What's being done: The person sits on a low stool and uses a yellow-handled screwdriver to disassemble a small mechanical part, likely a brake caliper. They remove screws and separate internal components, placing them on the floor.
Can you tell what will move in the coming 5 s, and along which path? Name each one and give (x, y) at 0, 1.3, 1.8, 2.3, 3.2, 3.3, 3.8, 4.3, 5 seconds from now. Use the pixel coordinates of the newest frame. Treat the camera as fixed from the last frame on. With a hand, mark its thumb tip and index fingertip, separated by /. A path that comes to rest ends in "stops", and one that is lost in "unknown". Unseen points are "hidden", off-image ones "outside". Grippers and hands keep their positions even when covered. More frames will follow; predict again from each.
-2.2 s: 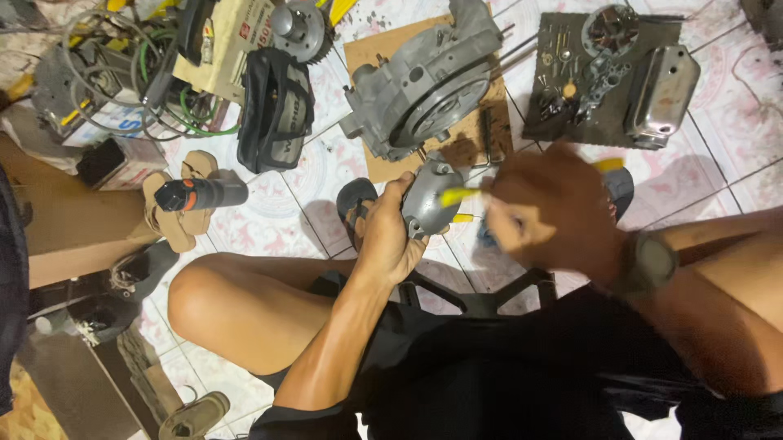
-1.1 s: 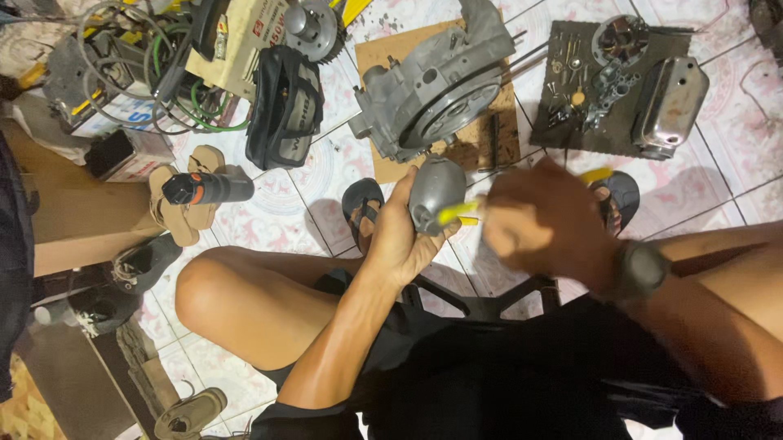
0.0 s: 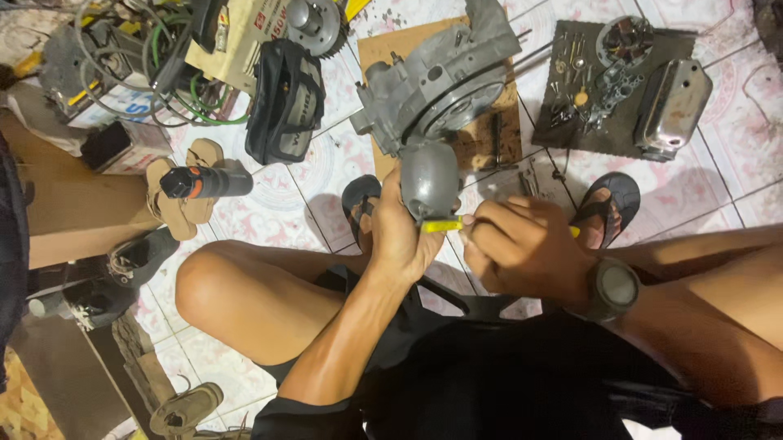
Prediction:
yellow-handled brush: (470, 225) (478, 222) (479, 221) (479, 221) (510, 174) (504, 195) (499, 202) (500, 188) (506, 182)
left hand: (401, 161)/(435, 174) (388, 161)/(417, 158) (387, 155)/(421, 154) (386, 157)/(420, 158) (401, 151)/(438, 161) (404, 151)/(439, 160) (411, 155)/(438, 164) (413, 144)/(446, 163) (413, 148)/(441, 159)
right hand: (467, 231)/(479, 244) (477, 228)/(482, 233) (478, 227)/(485, 233) (475, 228)/(486, 237) (510, 195)/(518, 201) (499, 197)/(511, 208) (497, 204)/(502, 208) (498, 190)/(503, 187) (498, 191)/(505, 173)

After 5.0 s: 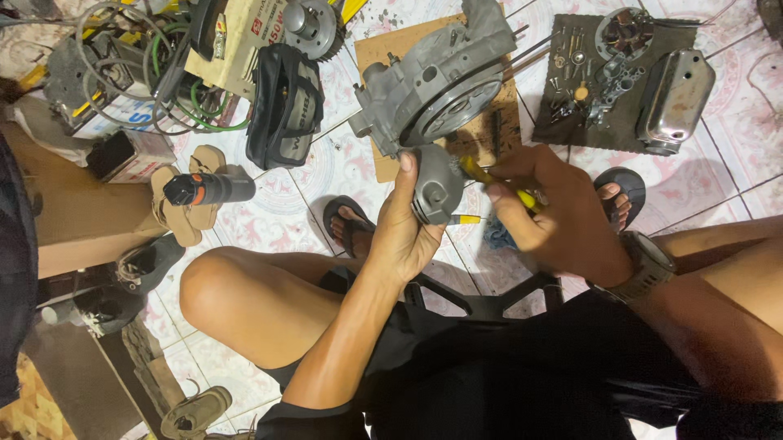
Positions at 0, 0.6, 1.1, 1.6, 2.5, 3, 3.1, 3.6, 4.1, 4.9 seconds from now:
yellow-handled brush: (499, 182) (486, 182) (489, 177) (493, 182) (495, 179) (508, 159) (492, 189) (497, 183) (493, 193) (502, 159)
left hand: (406, 151)/(435, 160) (415, 162)/(438, 175) (411, 165)/(448, 167) (420, 162)/(425, 159) (422, 163)/(447, 166) (421, 165)/(424, 164) (421, 166)/(423, 164) (416, 162)/(418, 162) (414, 161)/(415, 158) (410, 164)/(411, 158)
right hand: (491, 191)/(498, 174) (488, 188)/(485, 181) (494, 182)/(492, 176) (502, 186)/(501, 183) (506, 184)/(509, 185) (496, 215)/(529, 194) (499, 185)/(503, 200) (513, 193)/(505, 195) (496, 197)/(492, 198) (518, 175)/(517, 179)

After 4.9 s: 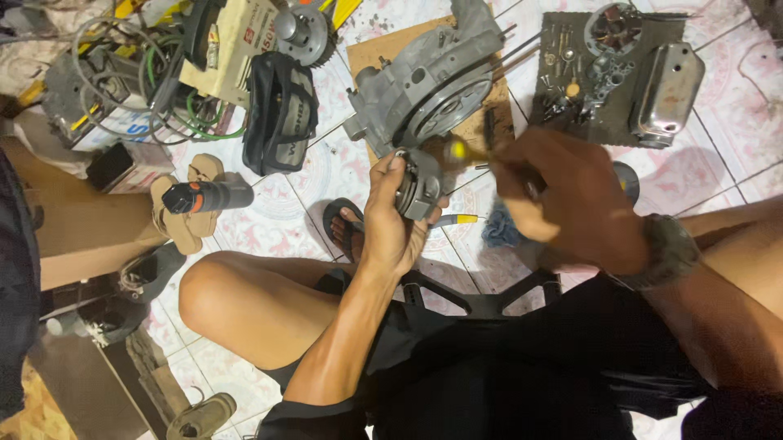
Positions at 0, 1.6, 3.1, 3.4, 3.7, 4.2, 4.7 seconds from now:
yellow-handled brush: (489, 156) (488, 159) (477, 198) (462, 220) (479, 199) (491, 140) (495, 151)
left hand: (400, 164)/(402, 158) (404, 166)/(403, 141) (386, 156)/(386, 144) (384, 158)/(380, 142) (380, 158)/(381, 146) (391, 165)/(390, 144) (377, 167)/(392, 120)
right hand: (506, 172)/(504, 175) (497, 168)/(504, 184) (476, 200)/(483, 208) (464, 223)/(467, 231) (471, 199)/(483, 208) (486, 159)/(495, 164) (500, 165)/(509, 155)

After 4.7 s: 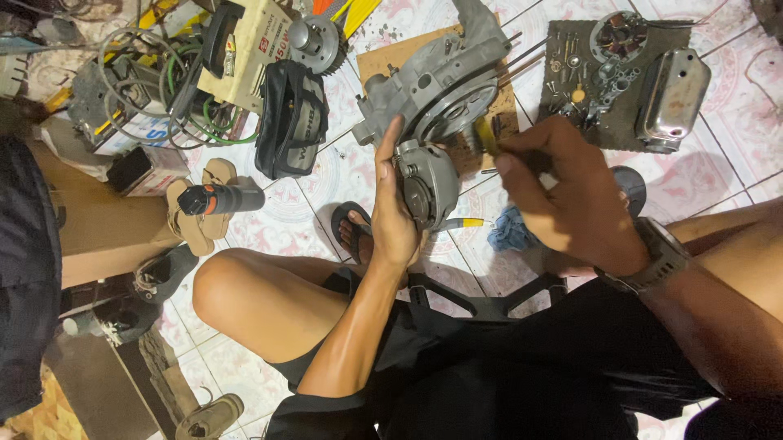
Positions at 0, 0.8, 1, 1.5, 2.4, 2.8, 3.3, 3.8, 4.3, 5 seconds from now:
grey domed metal part with spring: (427, 185) (452, 191) (461, 189) (469, 200) (472, 199) (469, 198) (460, 185) stops
yellow-handled brush: (497, 149) (507, 195) (527, 189) (543, 180) (532, 174) (536, 172) (543, 151) (503, 186) (515, 183) (503, 175)
left hand: (384, 164)/(399, 121) (480, 220)/(417, 167) (497, 232)/(431, 180) (501, 250)/(422, 137) (493, 250)/(432, 147) (494, 248)/(435, 153) (491, 239)/(418, 140) (470, 227)/(419, 138) (455, 224)/(420, 138) (427, 187)/(433, 205)
right hand: (501, 163)/(510, 153) (475, 170)/(483, 161) (480, 159)/(492, 158) (483, 167)/(487, 164) (471, 180)/(492, 168) (474, 181)/(496, 175) (479, 187)/(487, 154) (470, 234)/(464, 174) (474, 234)/(476, 142) (464, 238)/(479, 170)

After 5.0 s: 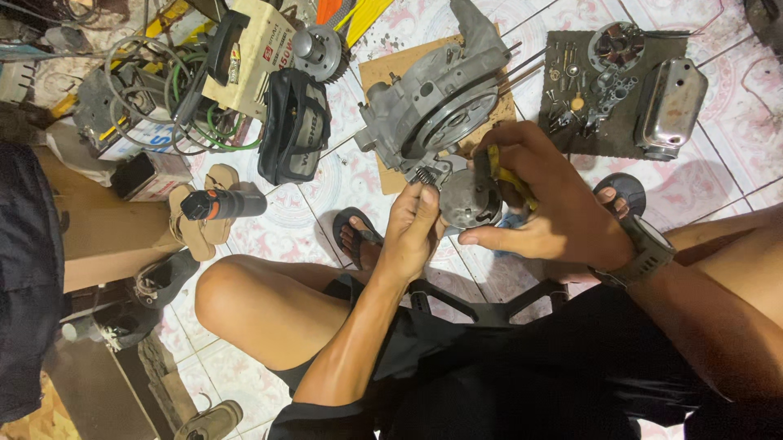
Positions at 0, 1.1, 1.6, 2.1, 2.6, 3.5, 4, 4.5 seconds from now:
grey domed metal part with spring: (460, 192) (452, 203) (443, 208) (433, 199) (428, 190) (508, 191) (518, 171) (519, 163)
yellow-handled brush: (509, 180) (516, 158) (499, 187) (516, 160) (516, 197) (508, 225) stops
left hand: (429, 193)/(435, 211) (436, 201)/(437, 148) (480, 215)/(446, 173) (459, 203)/(431, 168) (457, 199)/(423, 162) (530, 194)/(513, 185) (539, 190)/(517, 162) (541, 178)/(518, 148)
right hand: (467, 243)/(481, 177) (506, 176)/(518, 142) (491, 198)/(498, 180) (527, 186)/(522, 185) (502, 182)/(504, 177) (513, 195)/(514, 194) (538, 158)/(540, 153) (547, 128)/(549, 125)

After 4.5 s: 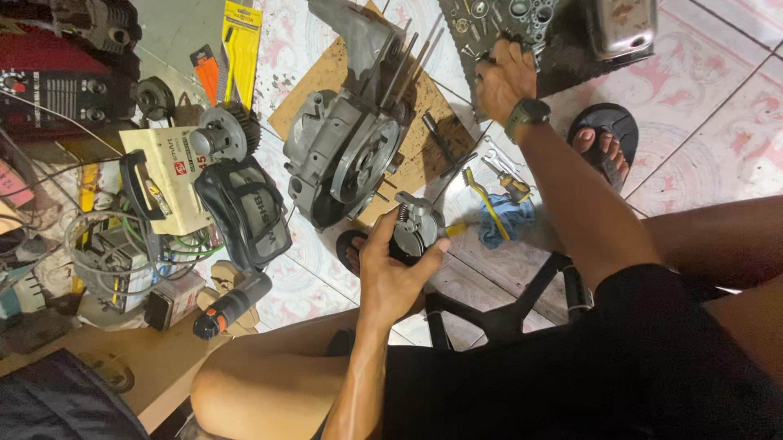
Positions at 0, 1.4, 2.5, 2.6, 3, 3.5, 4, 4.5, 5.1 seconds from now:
grey domed metal part with spring: (417, 227) (367, 330) (388, 341) (387, 340) (387, 341) (395, 341) (396, 340) (398, 339) (395, 334)
small metal adjuster bolt: hidden (360, 286) (400, 334) (399, 332) (405, 318) (405, 317) (408, 315) (413, 309) (422, 291)
left hand: (444, 240)/(412, 204) (394, 349)/(358, 312) (408, 360)/(384, 320) (408, 360)/(385, 319) (408, 359)/(387, 320) (413, 359)/(394, 322) (414, 359)/(396, 322) (415, 360)/(398, 320) (415, 353)/(395, 313)
right hand: (480, 86)/(481, 81) (372, 293)/(365, 282) (401, 337)/(384, 341) (402, 335)/(386, 338) (409, 325)/(407, 321) (406, 312)/(444, 320) (406, 307)/(446, 321) (409, 294)/(450, 317) (424, 241)/(444, 268)

